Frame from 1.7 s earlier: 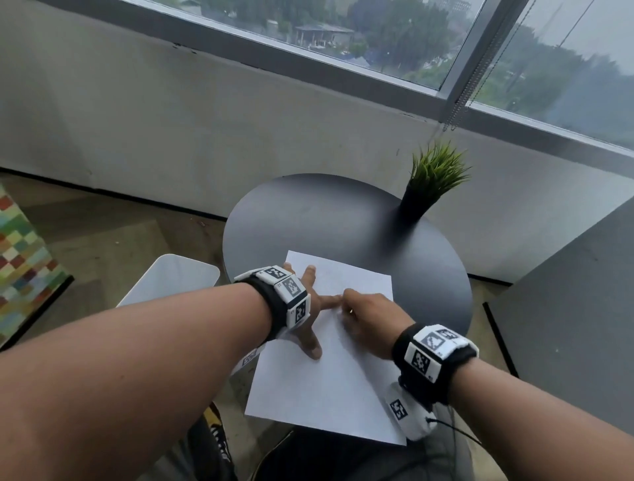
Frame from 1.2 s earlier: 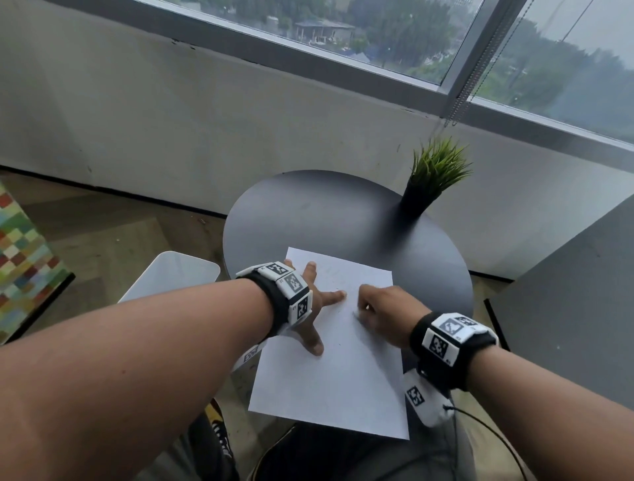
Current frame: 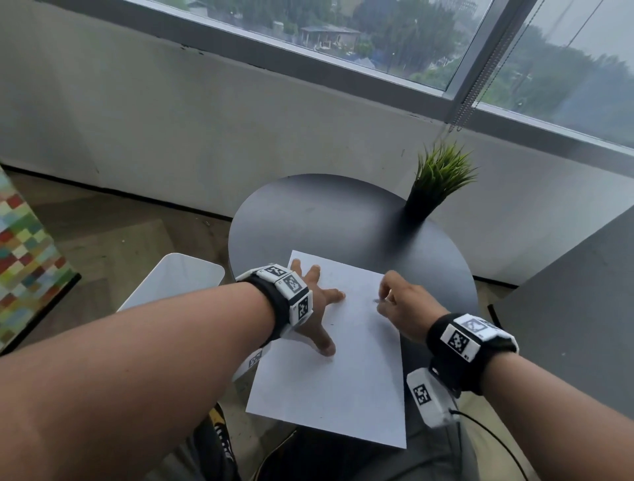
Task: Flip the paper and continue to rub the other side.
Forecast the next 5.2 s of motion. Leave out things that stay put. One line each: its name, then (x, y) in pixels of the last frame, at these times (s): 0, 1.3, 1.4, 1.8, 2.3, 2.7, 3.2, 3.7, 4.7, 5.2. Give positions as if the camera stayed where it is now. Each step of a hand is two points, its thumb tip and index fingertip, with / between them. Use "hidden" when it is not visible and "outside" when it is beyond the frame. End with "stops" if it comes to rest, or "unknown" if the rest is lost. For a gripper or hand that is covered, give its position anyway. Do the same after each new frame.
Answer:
small white eraser: (377, 300) (356, 316) (355, 319) (350, 329) (374, 311) (374, 325) (374, 322) (375, 318) (364, 319) (359, 319)
left hand: (332, 355)/(342, 291) (332, 363)/(346, 291) (331, 364)/(346, 291) (332, 364)/(347, 292) (333, 365)/(353, 294) (351, 371)/(360, 296) (347, 372)/(358, 296) (347, 350)/(334, 298) (343, 362)/(346, 289) (343, 364)/(347, 290)
right hand: (379, 302)/(386, 299) (357, 313)/(360, 311) (340, 336)/(341, 335) (353, 328)/(356, 327) (375, 309)/(380, 311) (379, 324)/(382, 323) (343, 338)/(347, 336) (372, 314)/(379, 313) (350, 314)/(352, 309) (363, 317)/(365, 315)

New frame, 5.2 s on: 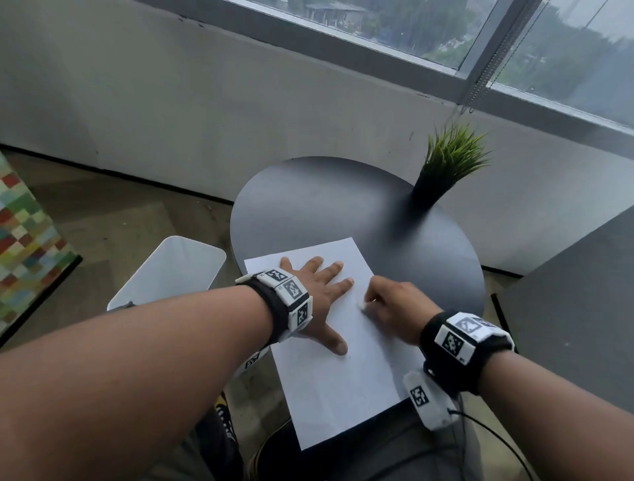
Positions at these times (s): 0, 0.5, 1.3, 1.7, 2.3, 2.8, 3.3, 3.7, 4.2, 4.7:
white sheet of paper: (332, 332) (330, 333) (337, 338) (338, 334) (337, 334) (338, 334) (337, 333) (341, 323) stops
small white eraser: (363, 305) (376, 292) (396, 270) (349, 296) (349, 293) (349, 292) (347, 297) (344, 301) (338, 328) (340, 319)
left hand: (346, 351)/(351, 276) (344, 350)/(350, 276) (294, 294)/(307, 266) (330, 329)/(335, 274) (328, 344)/(332, 273) (328, 344)/(333, 273) (327, 344)/(333, 274) (329, 337)/(329, 275) (330, 341)/(330, 275) (330, 342)/(332, 275)
right hand: (367, 304)/(370, 302) (341, 316)/(341, 311) (396, 276)/(396, 269) (351, 294)/(355, 293) (335, 316)/(338, 315) (353, 290)/(358, 289) (332, 323)/(332, 323) (347, 299)/(353, 298) (350, 326)/(347, 327) (346, 315)/(353, 315)

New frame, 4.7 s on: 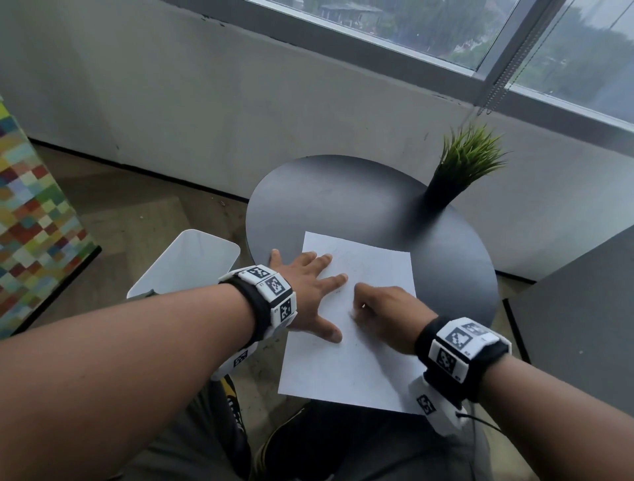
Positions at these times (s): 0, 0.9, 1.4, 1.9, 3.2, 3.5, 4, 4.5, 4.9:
white sheet of paper: (356, 317) (365, 312) (367, 310) (372, 308) (372, 319) stops
small white eraser: (353, 313) (347, 304) (359, 314) hidden (352, 286) (351, 285) (351, 284) (350, 282) (347, 287)
left hand: (342, 336)/(345, 271) (331, 336)/(342, 272) (334, 334)/(344, 270) (335, 335)/(338, 268) (338, 325)/(330, 258) (337, 329)/(333, 260) stops
right hand: (358, 311)/(366, 311) (352, 301)/(356, 301) (363, 312)/(366, 309) (343, 305)/(343, 299) (352, 283)/(359, 277) (332, 300)/(329, 297) (334, 312)/(316, 298) (351, 279)/(345, 273) (348, 281)/(355, 274)

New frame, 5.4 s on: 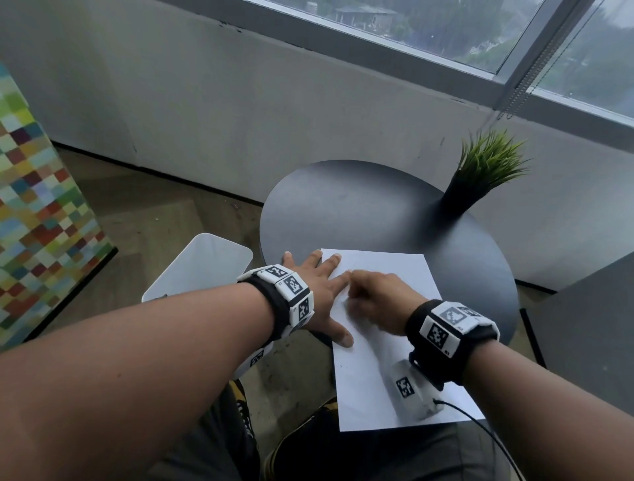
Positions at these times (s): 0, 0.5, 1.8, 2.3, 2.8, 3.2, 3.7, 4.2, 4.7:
white sheet of paper: (388, 331) (389, 331) (389, 333) (372, 361) (361, 367) (360, 369) (358, 369) (356, 369) (350, 368)
small white eraser: (366, 296) (370, 296) (393, 291) (397, 306) hidden hidden hidden hidden hidden
left hand: (353, 341)/(351, 269) (355, 341)/(360, 275) (352, 342)/(360, 275) (365, 336)/(365, 276) (352, 346)/(363, 271) (352, 346)/(363, 271) (351, 345)/(362, 271) (350, 344)/(362, 271) (345, 344)/(362, 272)
right hand: (354, 300)/(354, 297) (372, 292)/(374, 290) (395, 289)/(395, 284) (399, 306)/(405, 307) (356, 305)/(359, 303) (358, 309)/(358, 307) (369, 291)/(369, 289) (372, 307)/(371, 304) (362, 302)/(360, 299)

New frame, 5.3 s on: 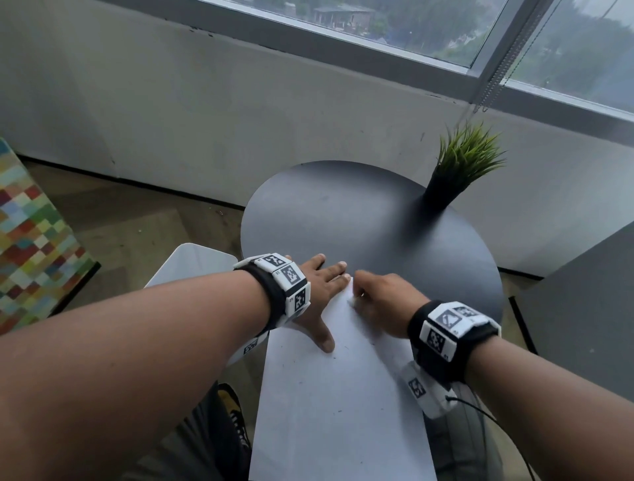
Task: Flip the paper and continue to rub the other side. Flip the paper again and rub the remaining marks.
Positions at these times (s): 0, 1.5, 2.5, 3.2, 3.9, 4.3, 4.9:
white sheet of paper: (339, 373) (340, 363) (339, 362) (339, 364) (339, 364) (340, 355) (335, 297)
small white eraser: hidden (374, 295) (380, 298) (382, 302) (424, 299) (444, 303) (444, 303)
left hand: (331, 349)/(346, 273) (334, 359)/(353, 283) (333, 358)/(358, 285) (333, 359)/(367, 291) (336, 359)/(362, 294) (288, 297)/(269, 271) (298, 245)/(293, 249)
right hand: (357, 298)/(359, 295) (374, 290)/(381, 290) (382, 293)/(388, 293) (384, 298)/(391, 298) (425, 299)/(432, 298) (389, 347)/(388, 336) (415, 284)/(421, 284)

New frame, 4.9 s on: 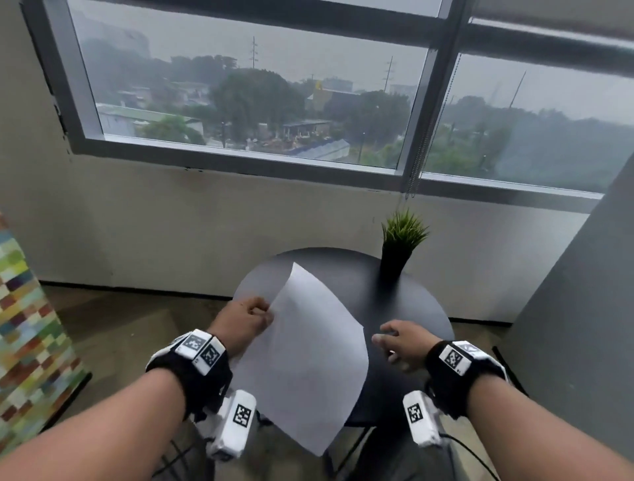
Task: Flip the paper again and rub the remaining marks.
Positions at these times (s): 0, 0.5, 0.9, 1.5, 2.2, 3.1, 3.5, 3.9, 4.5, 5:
white sheet of paper: (305, 355) (323, 285) (327, 257) (325, 298) (326, 382) (328, 391) (327, 393) (327, 392) (328, 393) (307, 415)
small white eraser: (396, 350) (396, 350) (396, 350) (396, 350) (392, 345) (326, 333) (320, 340) (314, 347) (313, 347) (309, 360)
left hand: (274, 318)/(270, 322) (275, 283)/(271, 283) (283, 278)/(274, 276) (288, 299)/(290, 301) (286, 352)/(273, 310) (314, 384)/(305, 328) (312, 388)/(306, 331) (313, 387)/(307, 330) (313, 387)/(306, 331) (315, 381)/(307, 331)
right hand: (372, 338)/(378, 338) (374, 288)/(387, 284) (376, 276)/(382, 271) (365, 302)/(363, 306) (392, 348)/(394, 345) (327, 333)/(329, 330) (306, 360)/(308, 359) (319, 345)/(322, 343) (318, 346)/(320, 345) (312, 361)/(317, 358)

